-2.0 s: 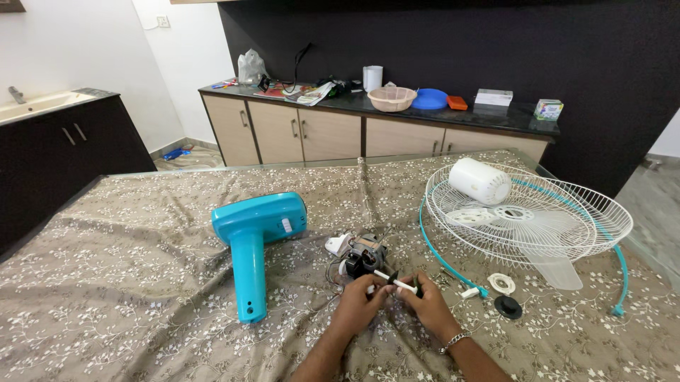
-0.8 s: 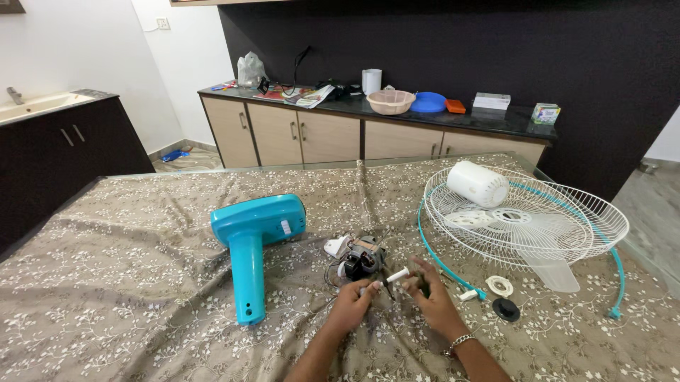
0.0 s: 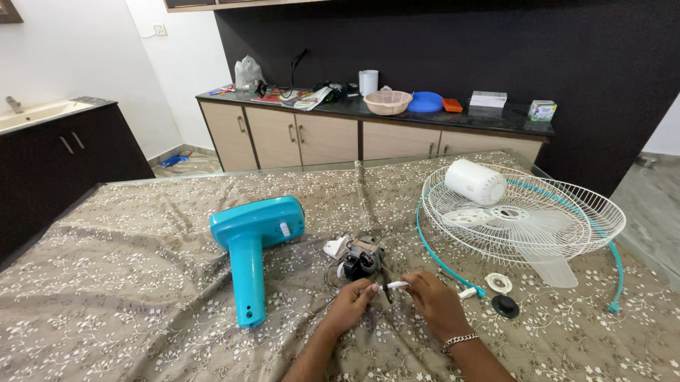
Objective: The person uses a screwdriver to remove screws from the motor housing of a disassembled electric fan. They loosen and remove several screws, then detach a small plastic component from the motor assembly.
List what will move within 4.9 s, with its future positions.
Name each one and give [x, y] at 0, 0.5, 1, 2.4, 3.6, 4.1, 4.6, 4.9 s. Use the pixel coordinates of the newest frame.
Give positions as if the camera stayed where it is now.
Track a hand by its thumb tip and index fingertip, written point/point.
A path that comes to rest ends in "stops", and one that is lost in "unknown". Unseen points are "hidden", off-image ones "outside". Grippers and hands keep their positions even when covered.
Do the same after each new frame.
white oscillation knob: [398, 284] [393, 294] [391, 291] [403, 288] [403, 289] [412, 283] [418, 270] [416, 282]
left hand: [377, 286]/[372, 297] [371, 284]/[369, 295] [367, 274]/[365, 290] [373, 278]/[374, 292] [378, 293]/[377, 287] [384, 295]/[381, 291] [379, 295]/[374, 292] [367, 278]/[369, 284]
right hand: [409, 291]/[406, 279] [401, 290]/[404, 306] [400, 292]/[404, 298] [409, 284]/[411, 292] [412, 283]/[415, 293] [418, 276]/[421, 294] [417, 276]/[417, 267] [409, 284]/[417, 291]

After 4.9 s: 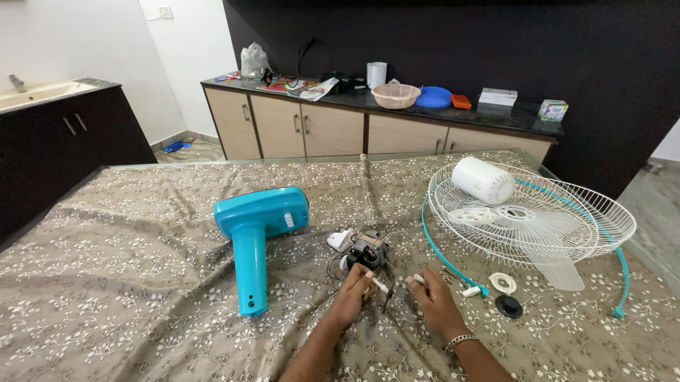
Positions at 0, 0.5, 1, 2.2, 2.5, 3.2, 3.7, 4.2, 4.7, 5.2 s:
black plastic gearbox cover: [388, 296] [388, 267] [403, 285] [423, 263] [437, 262] stops
white oscillation knob: [419, 279] [420, 281] [420, 282] [446, 261] [450, 264] [459, 269] [446, 264] stops
white plastic gear with shaft: [378, 283] [374, 268] [391, 283] [408, 292] [415, 289] hidden hidden hidden [450, 281] [450, 281]
left hand: [369, 273]/[371, 279] [364, 267]/[367, 276] [381, 282]/[387, 281] [408, 299]/[408, 292] [411, 298]/[407, 282] [407, 299]/[402, 283] [398, 286]/[391, 277] [362, 272]/[345, 243] [329, 275]/[338, 253] [333, 272]/[336, 247]
right hand: [411, 281]/[419, 288] [410, 280]/[406, 280] [406, 284]/[410, 284] [432, 259]/[440, 263] [420, 280]/[416, 293] [448, 270]/[457, 265] [440, 264]/[444, 257] [429, 274]/[430, 258] [414, 291]/[400, 271] [405, 295]/[398, 293]

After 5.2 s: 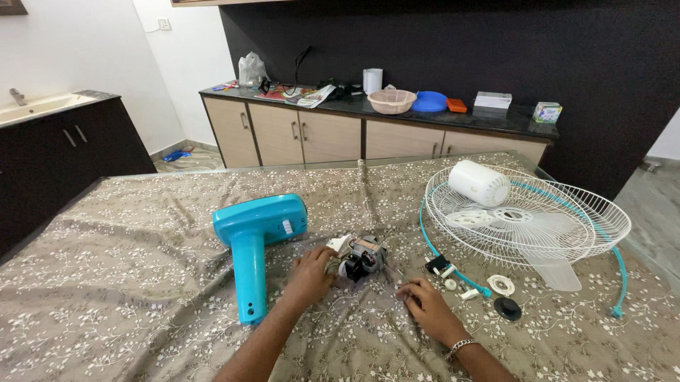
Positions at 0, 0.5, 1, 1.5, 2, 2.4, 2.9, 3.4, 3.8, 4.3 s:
fan motor assembly: [363, 258] [365, 259] [376, 261] [383, 264] [386, 267] [379, 270] [373, 267] [372, 265] [373, 265] [379, 269]
left hand: [334, 278]/[336, 253] [343, 283]/[344, 260] [369, 284]/[370, 262] [374, 286]/[374, 252] [375, 284]/[387, 252] [380, 295]/[386, 258] [371, 292]/[371, 255] [370, 294]/[369, 254] [371, 291]/[369, 253] [376, 295]/[379, 257]
right hand: [406, 299]/[399, 298] [409, 298]/[402, 296] [400, 294]/[400, 287] [391, 285]/[399, 282] [394, 288]/[401, 280] [392, 287]/[396, 276] [406, 283]/[409, 262] [403, 290]/[399, 279] [400, 288]/[400, 280] [394, 286]/[407, 282]

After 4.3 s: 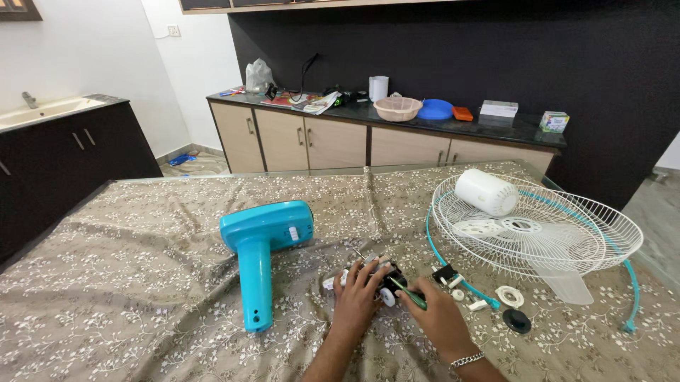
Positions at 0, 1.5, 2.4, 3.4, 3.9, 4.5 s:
green-handled screwdriver: [411, 295] [409, 292] [405, 289] [394, 282] stops
right hand: [400, 296]/[413, 292] [410, 296]/[410, 300] [400, 289]/[411, 297] [396, 291]/[400, 284] [396, 285]/[406, 281] [392, 304]/[388, 288]

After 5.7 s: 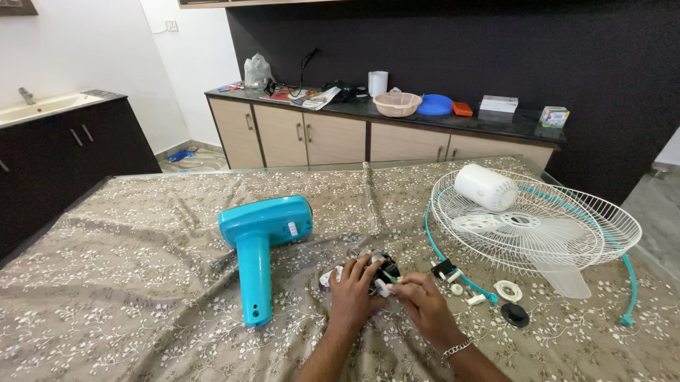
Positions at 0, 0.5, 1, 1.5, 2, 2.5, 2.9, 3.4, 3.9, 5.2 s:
right hand: [395, 298]/[391, 287] [397, 300]/[387, 284] [396, 298]/[394, 287] [400, 299]/[393, 289] [394, 300]/[391, 288] [398, 296]/[389, 284] [400, 299]/[390, 285] [393, 301]/[383, 286] [388, 303]/[398, 291] [388, 284]/[401, 274]

